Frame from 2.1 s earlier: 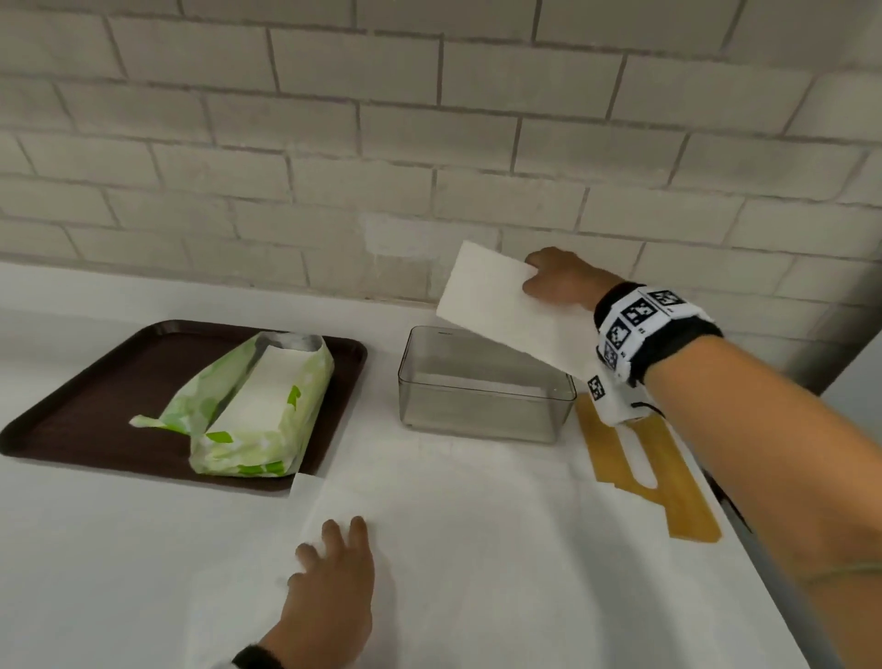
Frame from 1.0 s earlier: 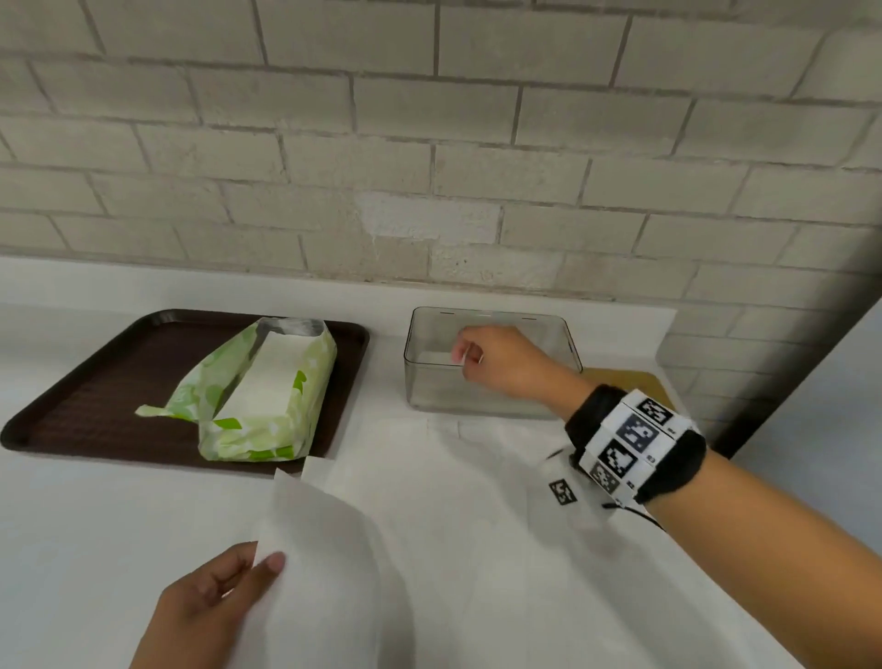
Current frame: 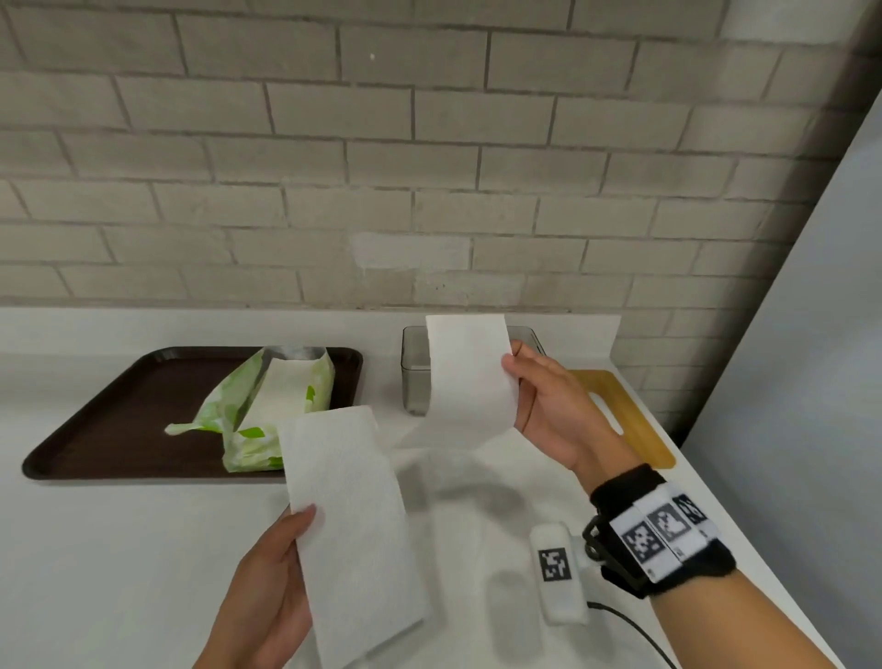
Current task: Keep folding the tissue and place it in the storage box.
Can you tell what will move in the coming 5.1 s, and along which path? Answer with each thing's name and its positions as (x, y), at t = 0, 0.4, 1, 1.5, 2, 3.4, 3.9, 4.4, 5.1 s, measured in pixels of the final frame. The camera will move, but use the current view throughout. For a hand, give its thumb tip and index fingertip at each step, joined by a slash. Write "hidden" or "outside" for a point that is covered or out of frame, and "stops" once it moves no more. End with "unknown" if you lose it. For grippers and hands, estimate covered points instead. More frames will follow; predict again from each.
stack of folded white tissues: (353, 531) (414, 523) (345, 536) (328, 526) (448, 529) (422, 530) (357, 547) (330, 578) (433, 542)
left hand: (324, 506)/(350, 479) (369, 478)/(412, 466) (335, 520)/(355, 503) (313, 502)/(333, 491) (394, 471)/(450, 478) (361, 474)/(406, 474) (338, 539)/(348, 501) (311, 551)/(323, 529) (430, 499)/(437, 481)
right hand: (501, 355)/(490, 349) (447, 409)/(441, 418) (464, 494)/(480, 474) (478, 452)/(481, 433) (475, 405)/(462, 402) (436, 407)/(433, 436) (450, 429)/(443, 422) (410, 449)/(420, 451) (457, 469)/(465, 468)

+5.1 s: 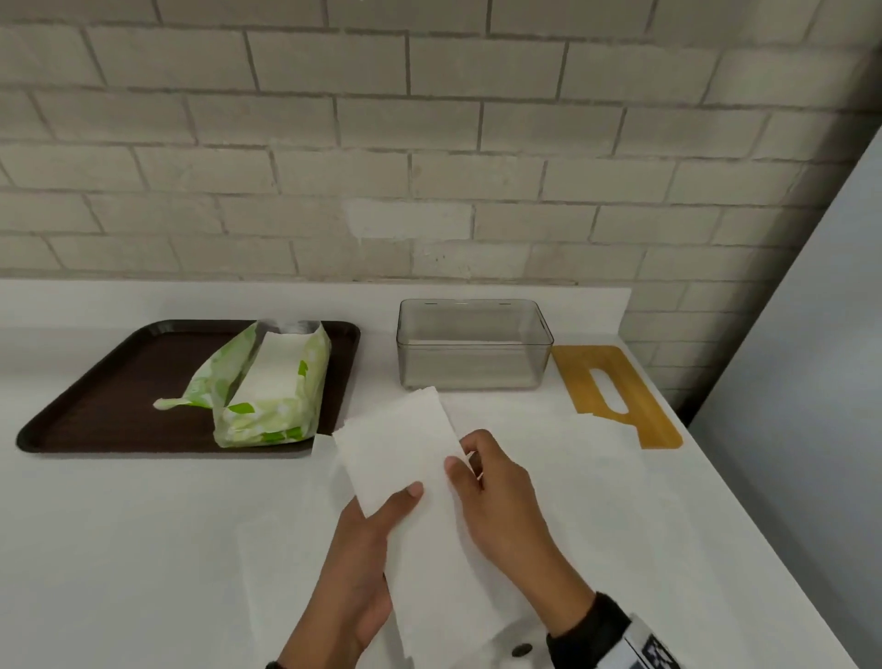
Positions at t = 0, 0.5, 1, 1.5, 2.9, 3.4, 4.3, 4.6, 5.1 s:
stack of folded white tissues: (420, 524) (483, 511) (488, 513) (489, 492) (423, 437) (399, 475) (405, 481) (446, 490) (443, 442)
left hand: (417, 481)/(426, 461) (393, 487)/(390, 464) (391, 517)/(408, 482) (429, 531)/(427, 516) (411, 410)/(403, 392) (392, 446)/(386, 428) (389, 442)/(400, 428) (396, 425)/(429, 432) (426, 427)/(419, 404)
right hand: (447, 450)/(455, 448) (547, 516)/(551, 502) (551, 525)/(565, 483) (541, 458)/(546, 437) (494, 538)/(486, 521) (523, 477)/(551, 464) (545, 359)/(525, 332) (471, 396)/(464, 416) (468, 411)/(470, 374)

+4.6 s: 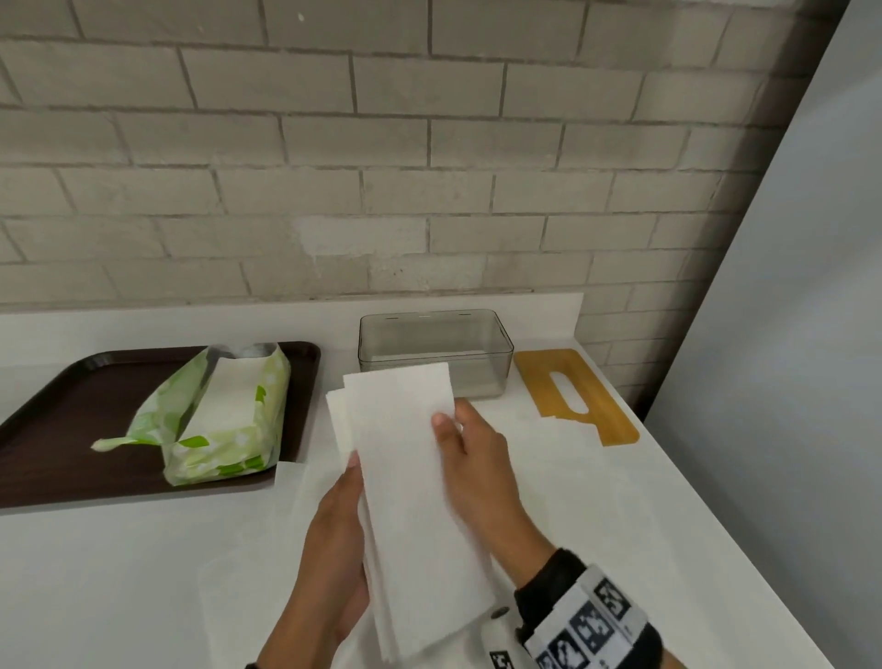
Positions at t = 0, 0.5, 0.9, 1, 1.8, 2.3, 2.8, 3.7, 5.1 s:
stack of folded white tissues: (416, 508) (410, 459) (412, 474) (397, 481) (438, 493) (473, 483) (460, 440) (361, 453) (441, 500)
left hand: (361, 446)/(396, 450) (392, 445)/(383, 423) (399, 433)/(385, 415) (385, 434)/(359, 414) (363, 522)/(368, 477) (464, 505)/(464, 484) (453, 445)/(433, 416) (359, 437)/(339, 412) (387, 434)/(421, 434)
right hand: (435, 410)/(430, 431) (433, 425)/(432, 389) (421, 482)/(428, 436) (432, 519)/(430, 490) (513, 503)/(502, 461) (494, 418)/(502, 398) (466, 430)/(485, 396) (523, 450)/(509, 447) (448, 407)/(452, 421)

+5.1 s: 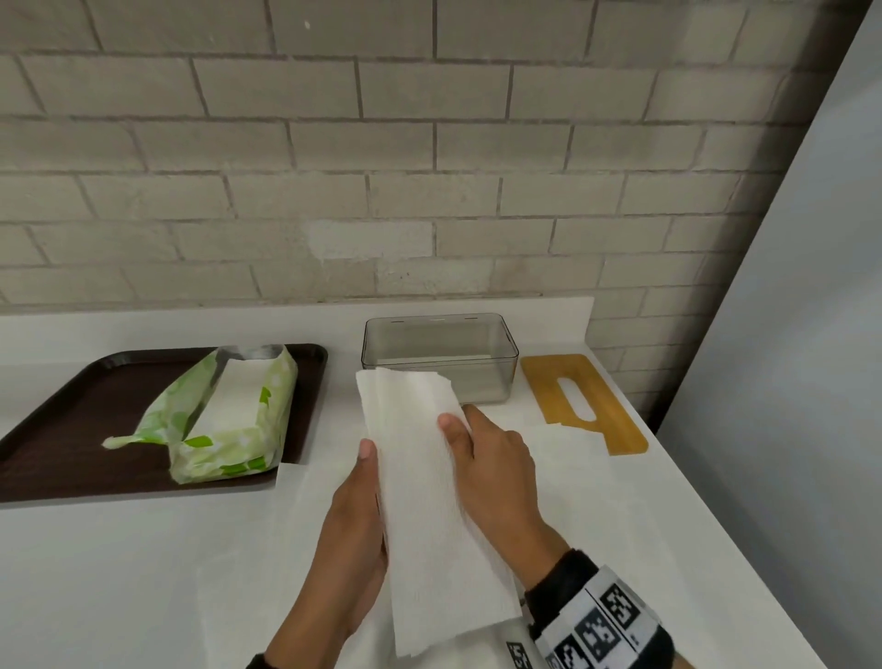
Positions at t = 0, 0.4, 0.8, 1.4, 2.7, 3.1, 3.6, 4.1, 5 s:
stack of folded white tissues: (433, 508) (419, 460) (393, 484) (440, 511) (451, 467) (436, 458) (249, 524) (274, 560) (414, 511)
left hand: (378, 439)/(414, 440) (413, 469)/(395, 435) (373, 456)/(363, 431) (370, 534)/(377, 500) (434, 472)/(426, 432) (414, 460)/(409, 438) (226, 490)/(216, 468) (251, 530)/(250, 509) (379, 469)/(402, 453)
right hand: (442, 414)/(448, 427) (432, 431)/(436, 403) (421, 541)/(418, 492) (510, 514)/(501, 479) (456, 453)/(470, 424) (441, 482)/(448, 435) (453, 458)/(451, 458) (403, 493)/(430, 457) (454, 368)/(452, 381)

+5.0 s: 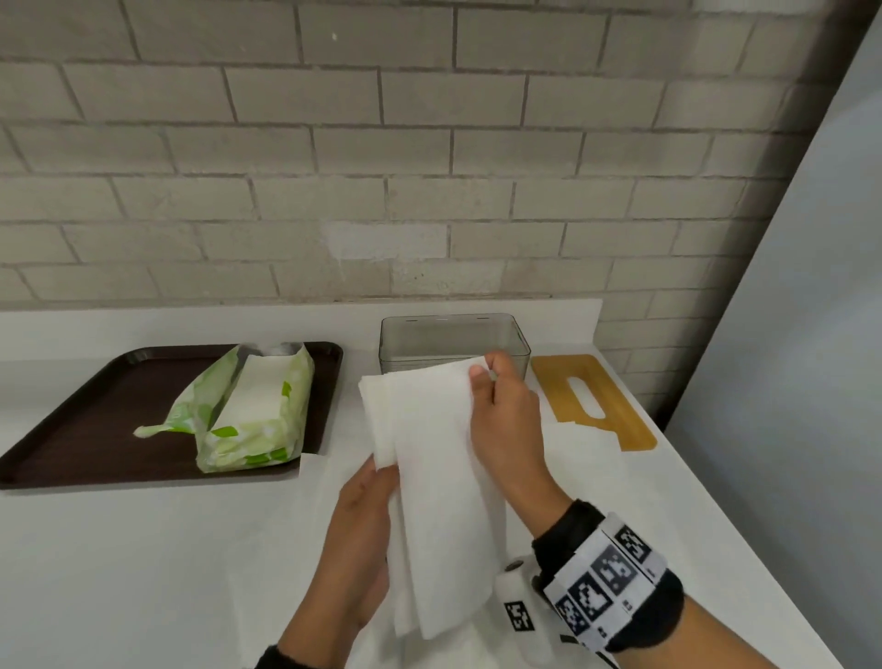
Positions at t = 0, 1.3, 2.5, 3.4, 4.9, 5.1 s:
stack of folded white tissues: (438, 494) (448, 479) (477, 505) (471, 463) (516, 404) (576, 364)
left hand: (405, 455)/(425, 440) (374, 475)/(370, 449) (411, 557)/(424, 504) (450, 472)/(444, 437) (451, 430)/(467, 407) (477, 544)/(508, 531)
right hand: (476, 360)/(474, 372) (505, 489)/(509, 475) (532, 451)/(531, 431) (474, 452)/(481, 418) (528, 408)/(524, 379) (581, 367)/(577, 337)

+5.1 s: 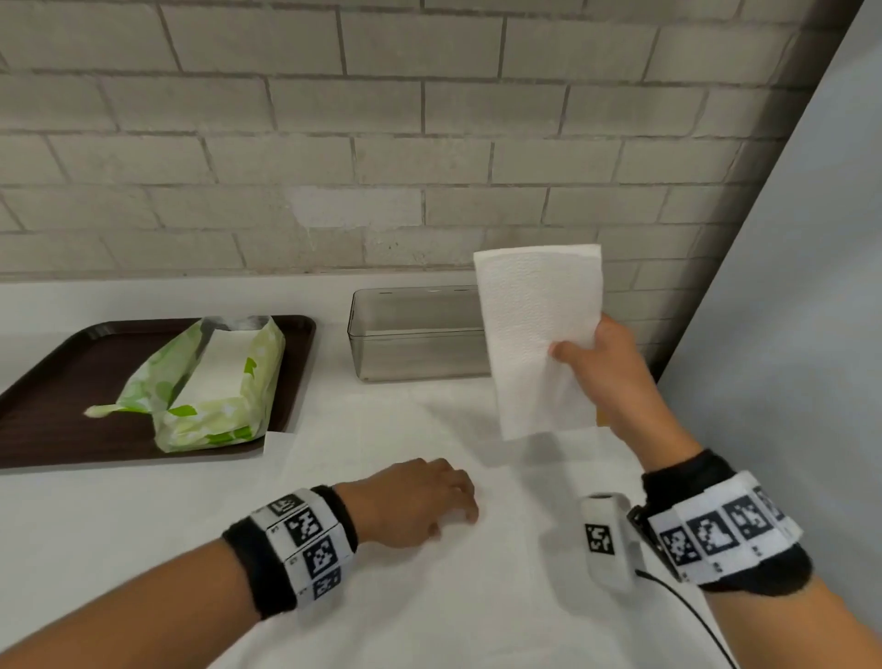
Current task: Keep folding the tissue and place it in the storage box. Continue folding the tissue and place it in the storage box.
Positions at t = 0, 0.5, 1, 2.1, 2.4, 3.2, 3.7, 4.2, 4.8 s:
stack of folded white tissues: (542, 341) (569, 352) (467, 240) (414, 351) stops
stack of folded white tissues: hidden hidden (404, 427) (290, 505) (287, 512) (270, 530) (387, 529) (363, 534) (359, 528)
left hand: (441, 523)/(475, 509) (429, 509)/(439, 491) (418, 406)/(403, 403) (274, 502)/(271, 480) (272, 475)/(278, 467) (256, 476)/(284, 467) (375, 488)/(394, 467) (341, 503)/(360, 477) (336, 494)/(351, 470)
right hand: (551, 343)/(548, 311) (584, 357)/(580, 331) (492, 225)/(478, 221) (422, 315)/(406, 314) (458, 448)/(459, 461) (458, 341)/(453, 341) (404, 432)/(409, 427) (547, 474)/(549, 438) (535, 385)/(529, 389)

